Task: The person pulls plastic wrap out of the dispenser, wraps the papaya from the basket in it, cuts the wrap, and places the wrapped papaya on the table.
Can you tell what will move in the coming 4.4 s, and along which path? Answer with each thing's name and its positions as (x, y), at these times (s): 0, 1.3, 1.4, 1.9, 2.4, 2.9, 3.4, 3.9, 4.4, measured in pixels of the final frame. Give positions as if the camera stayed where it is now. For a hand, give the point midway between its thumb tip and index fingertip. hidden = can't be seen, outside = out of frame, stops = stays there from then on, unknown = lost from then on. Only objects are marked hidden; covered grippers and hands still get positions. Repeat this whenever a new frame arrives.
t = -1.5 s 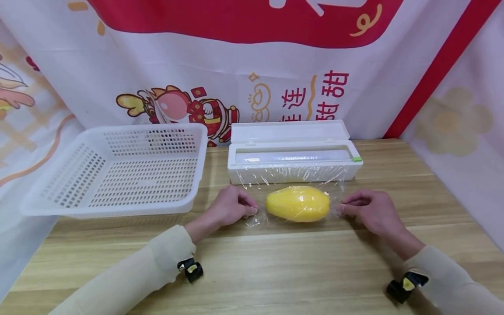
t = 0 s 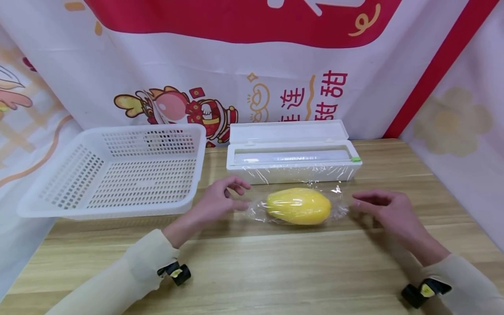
left hand: (246, 197) (291, 161) (302, 157) (332, 150) (351, 148) (356, 156) (353, 159) (353, 159) (349, 158)
right hand: (348, 197) (364, 159) (362, 156) (347, 155) stops

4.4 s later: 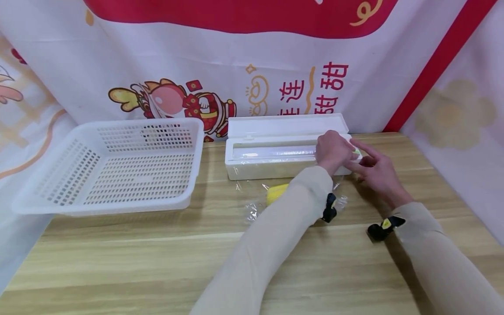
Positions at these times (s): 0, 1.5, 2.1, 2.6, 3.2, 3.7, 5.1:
green slide cutter: (357, 152) (337, 154) (324, 155) (301, 155) (266, 156) (248, 157) (232, 158)
left hand: (350, 153) (326, 151) (315, 153) (296, 156) (262, 158) (245, 158) (229, 159)

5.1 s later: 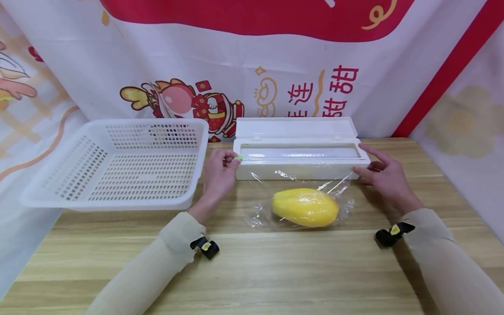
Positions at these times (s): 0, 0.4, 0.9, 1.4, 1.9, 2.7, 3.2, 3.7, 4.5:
left hand: (235, 159) (235, 159) (232, 159) (244, 171) (249, 165) (250, 167) (249, 167) (250, 167) (251, 173)

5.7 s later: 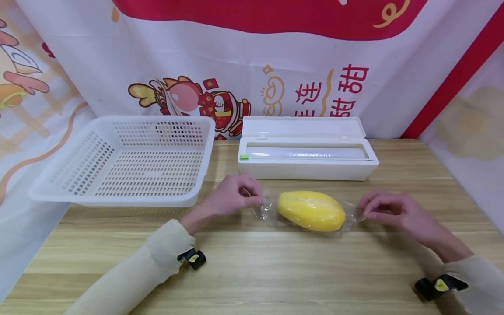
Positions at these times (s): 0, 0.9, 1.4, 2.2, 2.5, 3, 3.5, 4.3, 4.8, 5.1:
left hand: (260, 201) (262, 206) (262, 204) (297, 198) (300, 202) (299, 202) (294, 217) (311, 222) (311, 213) (309, 211)
right hand: (360, 213) (352, 213) (356, 213) (323, 194) (319, 203) (318, 209) (321, 217) (318, 213) (317, 208) (314, 212)

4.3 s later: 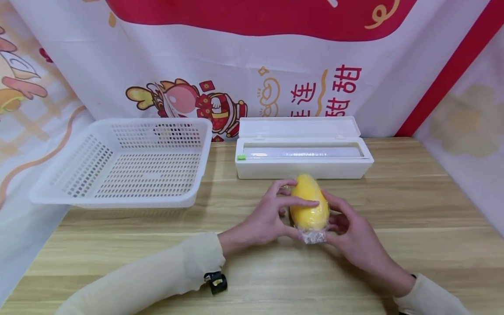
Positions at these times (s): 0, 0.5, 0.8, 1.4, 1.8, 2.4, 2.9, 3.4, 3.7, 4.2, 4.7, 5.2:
yellow papaya: (309, 204) (307, 201) (305, 201) (304, 201) (305, 201) (304, 201) (303, 201) (303, 201) (303, 201) (300, 196) (301, 200) (304, 199)
clear plastic wrap sheet: (310, 209) (308, 204) (306, 204) (304, 203) (305, 203) (304, 203) (303, 203) (303, 203) (303, 203) (299, 199) (300, 201) (303, 199)
left hand: (307, 220) (307, 211) (305, 209) (304, 206) (303, 211) (304, 209) (303, 208) (303, 210) (300, 210) (301, 198) (296, 196) (292, 188)
right hand: (315, 211) (313, 206) (310, 210) (307, 206) (308, 204) (309, 209) (305, 211) (307, 213) (309, 212) (318, 184) (312, 178) (316, 191)

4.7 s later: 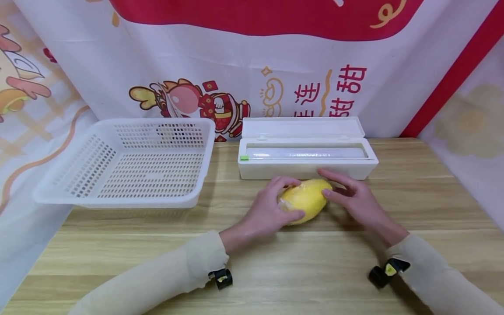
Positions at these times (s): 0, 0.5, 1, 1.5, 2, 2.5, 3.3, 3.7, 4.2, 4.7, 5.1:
left hand: (300, 198) (296, 189) (291, 189) (294, 206) (299, 207) (301, 216) (304, 219) (301, 215) (303, 209) (303, 206) (301, 203)
right hand: (316, 179) (319, 192) (313, 200) (313, 208) (311, 213) (309, 208) (309, 205) (307, 208) stops

